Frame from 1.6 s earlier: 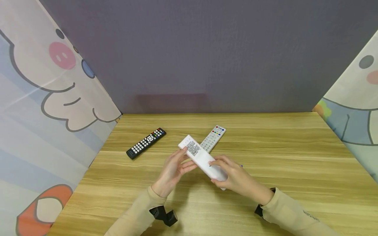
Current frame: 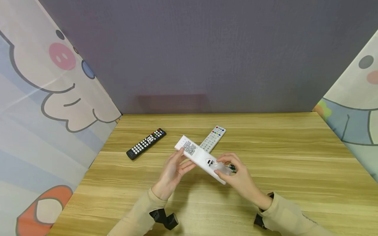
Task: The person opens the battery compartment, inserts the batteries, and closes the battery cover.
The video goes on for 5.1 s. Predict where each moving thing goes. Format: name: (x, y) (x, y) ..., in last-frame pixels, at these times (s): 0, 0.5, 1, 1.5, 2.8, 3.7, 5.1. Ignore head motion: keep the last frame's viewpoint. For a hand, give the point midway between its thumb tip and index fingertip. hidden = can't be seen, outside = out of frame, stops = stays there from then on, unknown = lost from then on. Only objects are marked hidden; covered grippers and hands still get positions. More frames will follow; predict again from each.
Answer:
white remote with QR code: (201, 159) (201, 160) (200, 160) (197, 161) (186, 163) stops
white battery cover: (222, 168) (223, 166) (223, 161) (231, 157) (248, 159) (251, 161) hidden
left hand: (184, 151) (184, 152) (183, 152) (179, 152) (166, 156) stops
right hand: (216, 171) (219, 167) (222, 163) (232, 160) (247, 161) (250, 163) (237, 164)

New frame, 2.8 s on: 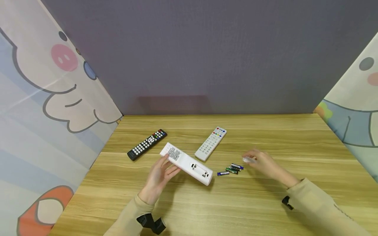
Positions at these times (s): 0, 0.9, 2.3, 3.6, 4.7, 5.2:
white remote with QR code: (187, 164) (188, 164) (189, 164) (188, 164) (192, 165) (196, 164)
white battery cover: (249, 160) (252, 162) hidden hidden (258, 162) (258, 162)
blue battery: (237, 167) (237, 167) (237, 167) (237, 162) (229, 163) (224, 165)
left hand: (167, 157) (169, 157) (170, 157) (169, 158) (172, 157) (176, 156)
right hand: (248, 162) (251, 164) (238, 165) (237, 166) (229, 167) (224, 168)

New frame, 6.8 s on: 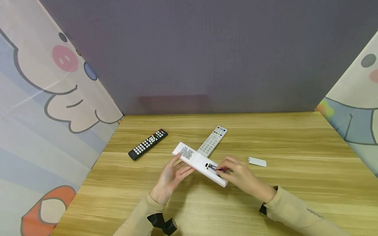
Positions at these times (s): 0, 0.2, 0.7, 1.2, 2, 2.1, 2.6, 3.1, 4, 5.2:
white remote with QR code: (200, 164) (200, 164) (199, 164) (199, 164) (199, 164) (200, 164) (198, 165) (196, 164) (189, 164) (188, 164)
blue battery: (214, 168) (214, 168) (215, 169) (215, 169) (215, 169) (215, 169) (214, 170) (211, 170) (204, 169) (202, 168)
left hand: (181, 156) (180, 156) (179, 156) (179, 156) (179, 156) (179, 156) (179, 156) (177, 156) (169, 157) (167, 158)
right hand: (218, 176) (219, 174) (224, 171) (222, 171) (221, 172) (220, 172) (219, 172) (222, 171) (227, 172) (228, 179)

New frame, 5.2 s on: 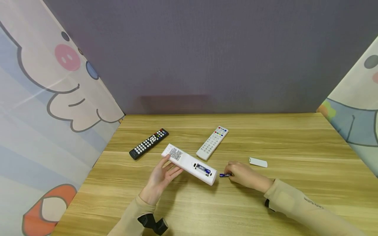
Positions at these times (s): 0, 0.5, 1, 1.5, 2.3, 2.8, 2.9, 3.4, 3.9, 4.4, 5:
white remote with QR code: (188, 164) (188, 164) (189, 164) (190, 164) (192, 165) (193, 165) (193, 165) (196, 166) stops
blue battery: (203, 168) (203, 168) (204, 168) (204, 170) (207, 170) (208, 170) stops
blue battery: (225, 175) (225, 174) (224, 170) (223, 166) (222, 163) (221, 162) (220, 161) (221, 161) (220, 158) (219, 160) (216, 166)
left hand: (168, 157) (168, 157) (168, 157) (169, 158) (172, 158) (173, 158) (172, 158) (175, 158) stops
right hand: (229, 180) (229, 178) (228, 175) (227, 170) (225, 168) (223, 166) (222, 164) (220, 159) (220, 157) (219, 160) (213, 166)

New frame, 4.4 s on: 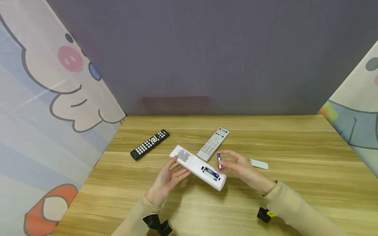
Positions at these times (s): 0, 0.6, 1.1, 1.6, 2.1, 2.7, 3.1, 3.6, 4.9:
blue battery: (220, 161) (217, 167) (215, 169) (214, 171) (213, 174) (214, 175) (214, 175) (214, 175) (207, 173)
right hand: (219, 161) (214, 166) (211, 170) (210, 173) (208, 182) (209, 183) (210, 182) (212, 183) (252, 163)

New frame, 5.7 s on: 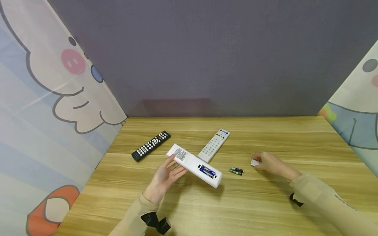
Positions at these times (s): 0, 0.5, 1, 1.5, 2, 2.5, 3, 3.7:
white remote with QR code: (194, 166) (194, 166) (195, 165) (197, 165) (198, 164) (200, 163) stops
white battery cover: (256, 163) (255, 162) (252, 160) (245, 159) (236, 160) (227, 160) (221, 160) (217, 164)
blue battery: (208, 170) (209, 170) (210, 170) (211, 169) (213, 169) (215, 168) (216, 167) (213, 165)
blue battery: (207, 173) (207, 173) (208, 172) (210, 172) (212, 171) (213, 170) stops
left hand: (173, 158) (174, 157) (175, 157) (177, 156) (178, 156) (180, 155) stops
right hand: (255, 166) (254, 164) (250, 161) (244, 160) (236, 160) (227, 160) (220, 163) (217, 166)

